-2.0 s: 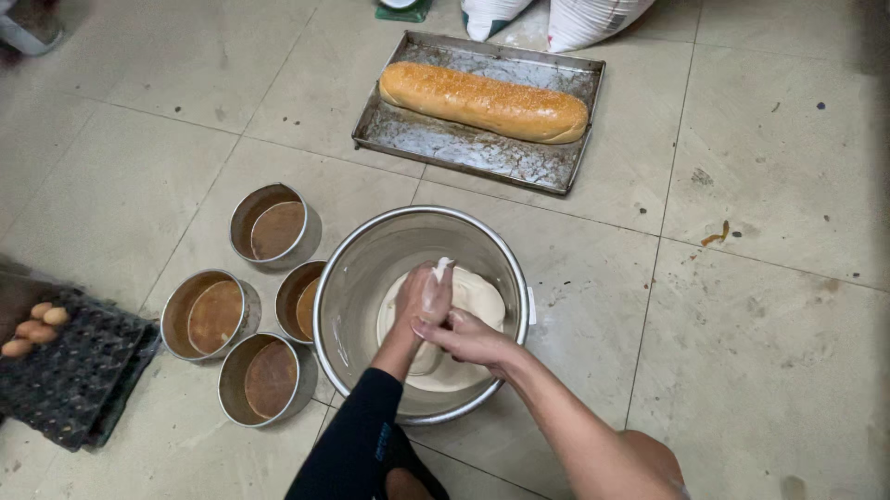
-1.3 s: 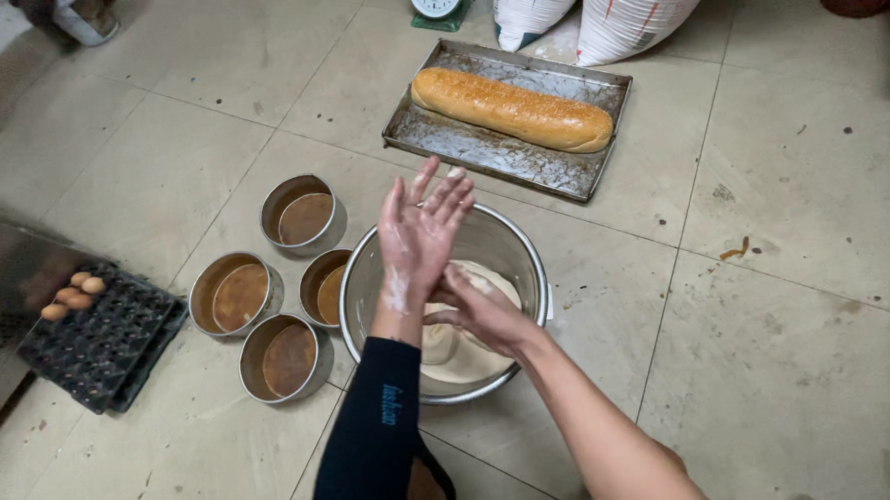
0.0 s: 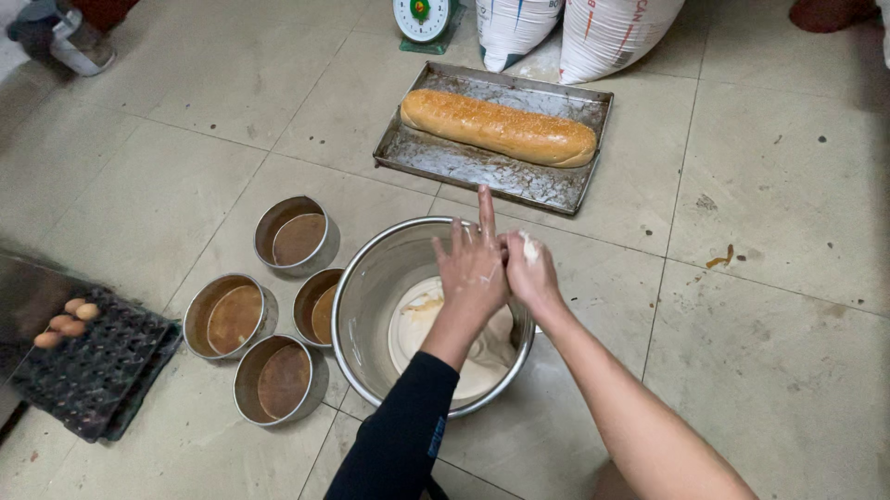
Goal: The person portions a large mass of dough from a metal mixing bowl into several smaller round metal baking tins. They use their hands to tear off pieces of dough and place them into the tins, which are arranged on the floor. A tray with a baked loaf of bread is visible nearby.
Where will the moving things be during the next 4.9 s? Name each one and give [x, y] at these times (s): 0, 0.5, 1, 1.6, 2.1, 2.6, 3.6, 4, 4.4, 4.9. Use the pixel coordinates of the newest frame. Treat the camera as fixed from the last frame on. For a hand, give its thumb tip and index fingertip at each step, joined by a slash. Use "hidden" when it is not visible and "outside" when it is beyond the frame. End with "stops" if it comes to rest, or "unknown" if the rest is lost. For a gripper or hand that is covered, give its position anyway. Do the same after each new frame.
left hand: [510, 261]/[473, 193] [490, 236]/[490, 195] [418, 215]/[449, 194] [471, 307]/[471, 263] [426, 345]/[424, 347] [421, 333]/[420, 316] [433, 368]/[444, 362] [424, 356]/[430, 358] [429, 344]/[433, 343] [438, 357]/[445, 353]
right hand: [511, 231]/[494, 245] [497, 209]/[476, 222] [450, 220]/[448, 225] [430, 276]/[453, 213] [477, 256]/[490, 215] [486, 248]/[484, 233] [487, 243]/[479, 234] [492, 243]/[486, 233] [498, 245]/[489, 237] [501, 247]/[491, 240]

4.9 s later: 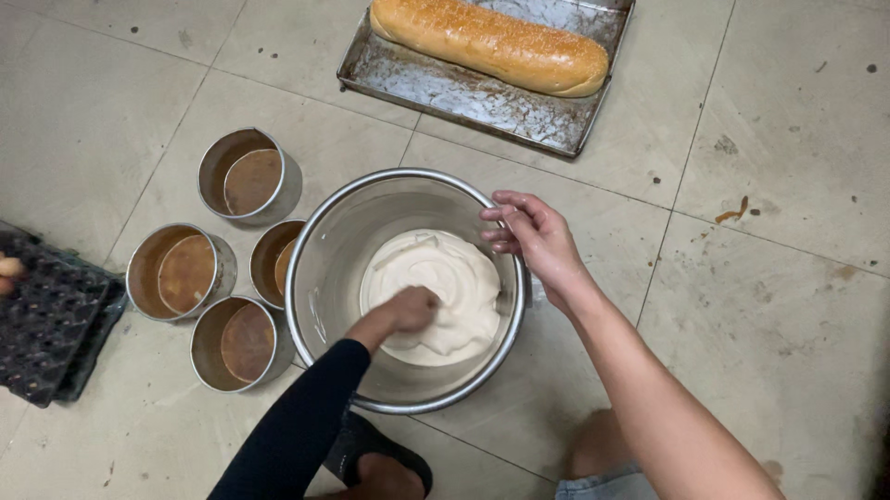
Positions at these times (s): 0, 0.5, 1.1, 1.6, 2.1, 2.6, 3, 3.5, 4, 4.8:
left hand: [430, 314]/[438, 306] [408, 286]/[410, 270] [445, 338]/[453, 334] [406, 290]/[408, 275] [412, 259]/[424, 264] [352, 252]/[394, 222] [395, 281]/[383, 227] [460, 305]/[451, 253] [448, 268]/[458, 272] [435, 286]/[425, 288]
right hand: [508, 209]/[494, 197] [512, 212]/[496, 199] [517, 218]/[499, 208] [513, 218]/[497, 210] [494, 236]/[482, 229] [395, 268]/[404, 270] [415, 240]/[432, 245] [444, 214]/[453, 221] [418, 309]/[405, 244] [440, 279]/[459, 268]

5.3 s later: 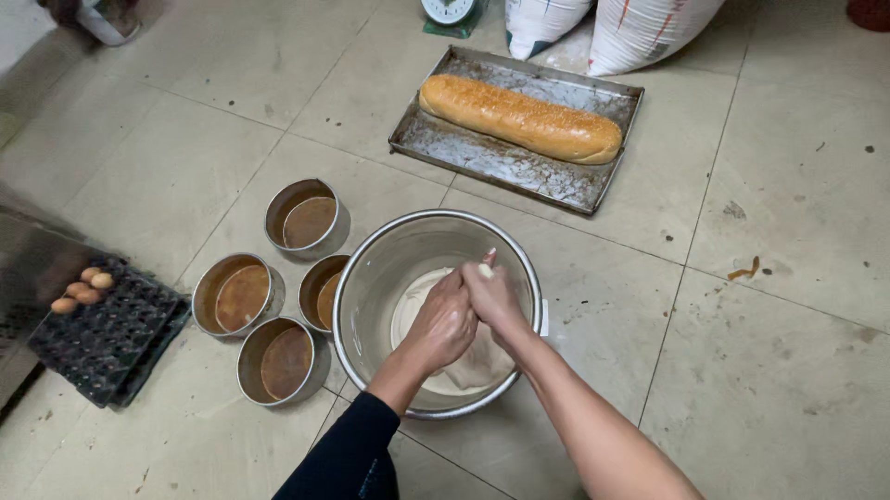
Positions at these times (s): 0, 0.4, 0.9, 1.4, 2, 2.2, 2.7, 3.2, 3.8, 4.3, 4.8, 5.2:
large metal mixing bowl: [438, 312] [438, 312] [451, 307] [452, 331] [460, 334] [463, 335] [464, 321] [451, 307] [457, 300] [484, 283] [576, 276] [583, 285]
flat dough-coated scraper: hidden hidden hidden [460, 314] [465, 277] [483, 277] [525, 289] [488, 314] [461, 309] [437, 289] [473, 236] [332, 229]
left hand: [482, 310]/[490, 268] [443, 260]/[441, 228] [398, 264]/[407, 233] [450, 334]/[439, 336] [453, 284]/[457, 282] [465, 290]/[471, 281] [496, 296]/[515, 292] [464, 322]/[472, 319] [437, 310]/[455, 294] [413, 298]/[421, 277] [454, 239]/[475, 233] [311, 233]/[334, 220]
right hand: [467, 266]/[465, 286] [408, 254]/[409, 248] [499, 267]/[536, 231] [556, 344]/[567, 344] [551, 333]/[563, 337] [550, 332]/[558, 324] [542, 310]/[540, 299] [522, 317]/[526, 312] [519, 321]/[527, 330] [553, 322]/[549, 307] [632, 362]/[639, 356] [497, 264]/[524, 250]

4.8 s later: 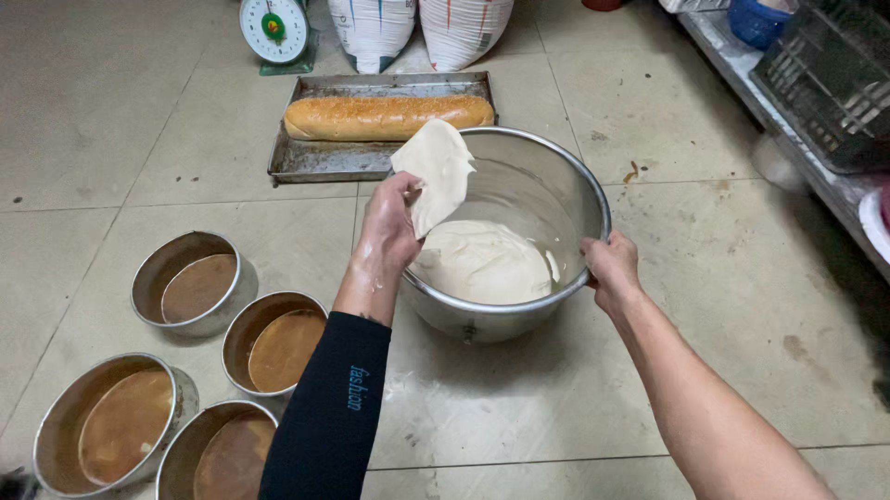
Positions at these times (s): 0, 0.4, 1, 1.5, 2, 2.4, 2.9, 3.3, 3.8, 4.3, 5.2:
round metal baking tin: [192, 283] [192, 283] [192, 283] [192, 283] [192, 283] [192, 283] [217, 275] [233, 304] [233, 302] [233, 302] [266, 307]
wide round metal baking tin: [111, 425] [111, 425] [111, 425] [111, 425] [111, 425] [111, 425] [111, 425] [111, 425] [172, 392] [276, 415] [322, 440]
round metal baking tin: [278, 346] [278, 346] [289, 313] [312, 279] [304, 290] [334, 207] [339, 188] stops
round metal baking tin: [220, 456] [220, 456] [220, 456] [220, 456] [257, 391] [326, 282] [338, 259] stops
flat dough-coated scraper: [432, 172] [299, 195] [105, 367] [130, 352] [147, 340] [149, 337] [132, 342] [102, 358] [38, 426] [150, 349] [206, 330]
left hand: [418, 178]/[432, 171] [279, 203]/[297, 188] [79, 382]/[92, 362] [109, 364]/[123, 348] [127, 350]/[140, 331] [128, 347]/[140, 329] [110, 354]/[119, 336] [78, 372]/[85, 351] [15, 445]/[19, 426] [129, 362]/[133, 346] [188, 342]/[189, 326]
right hand: [583, 243]/[584, 240] [469, 171]/[487, 152] [242, 346]/[255, 318] [252, 323]/[288, 305] [301, 342]/[298, 315] [319, 235]/[320, 226] [248, 333]/[239, 304] [272, 324]/[271, 309] [210, 443]/[194, 425] [339, 401]/[322, 393] [325, 368]/[291, 332]

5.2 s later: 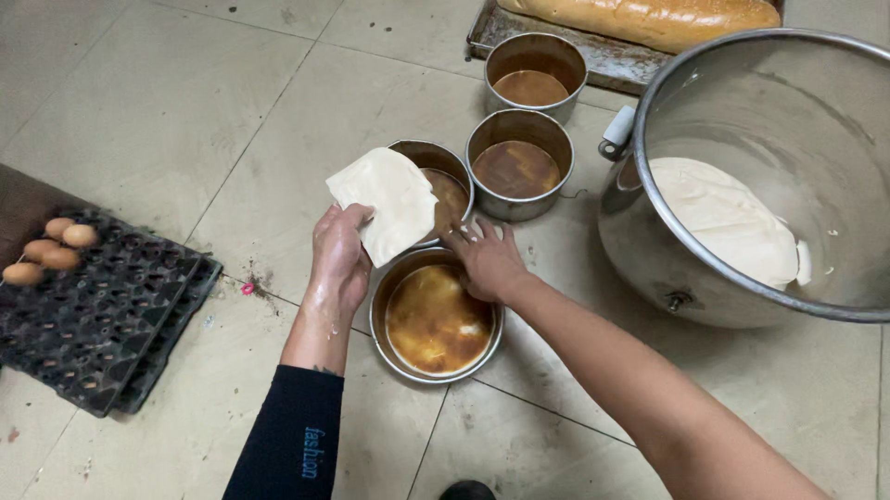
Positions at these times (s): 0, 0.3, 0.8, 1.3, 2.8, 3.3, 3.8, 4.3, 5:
large metal mixing bowl: [758, 181] [758, 181] [758, 181] [740, 188] [699, 243] [691, 241] [770, 214] [829, 217] [829, 217]
round metal baking tin: [428, 192] [444, 206] [433, 228] stops
flat dough-coated scraper: [384, 201] [386, 211] [544, 105] [788, 119] [628, 249] [700, 326] [789, 176] [474, 167] [413, 180]
left hand: [368, 208]/[369, 191] [368, 214]/[371, 196] [519, 118]/[528, 87] [757, 121]/[760, 99] [615, 236]/[616, 230] [706, 323]/[719, 314] [772, 184]/[804, 166] [463, 169]/[473, 148] [395, 211]/[395, 184]
right hand: [470, 275]/[447, 227] [464, 285]/[452, 249] [753, 188]/[772, 177] outside [868, 254]/outside [888, 216]/outside outside [684, 188]/[686, 180] [504, 186]/[504, 194]

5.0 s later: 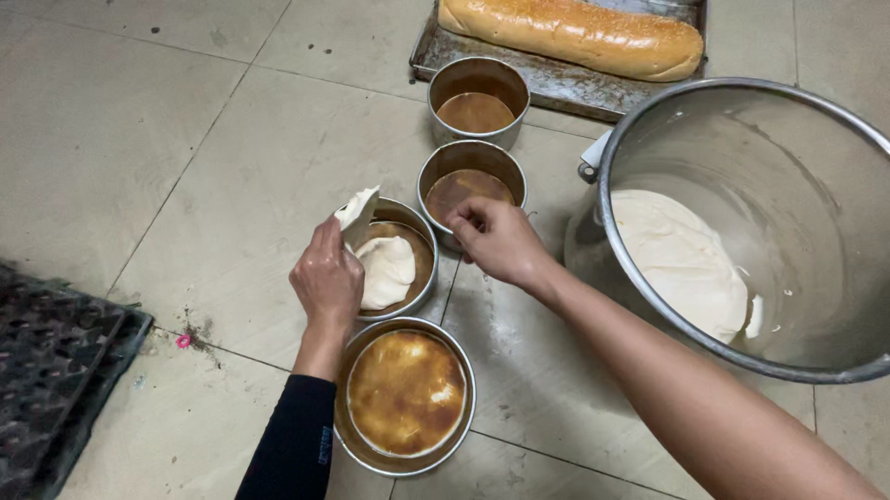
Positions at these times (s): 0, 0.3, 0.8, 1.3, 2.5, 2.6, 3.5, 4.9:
large metal mixing bowl: [737, 233] [737, 233] [684, 232] [661, 237] [653, 294] [651, 293] [718, 240] [750, 263]
flat dough-coated scraper: [357, 215] [332, 212] [655, 123] [756, 258] [611, 266] [582, 288] [774, 285] [372, 229]
left hand: [339, 250]/[338, 221] [315, 227]/[306, 217] [610, 150]/[633, 119] [723, 242]/[750, 232] [587, 269]/[587, 263] [578, 292]/[586, 277] [731, 294]/[789, 266] [343, 257]/[351, 236]
right hand: [454, 223]/[454, 229] [498, 188]/[495, 193] [878, 238]/outside [885, 269]/outside [868, 293]/[880, 312] [864, 295]/[874, 311] outside [477, 224]/[472, 227]

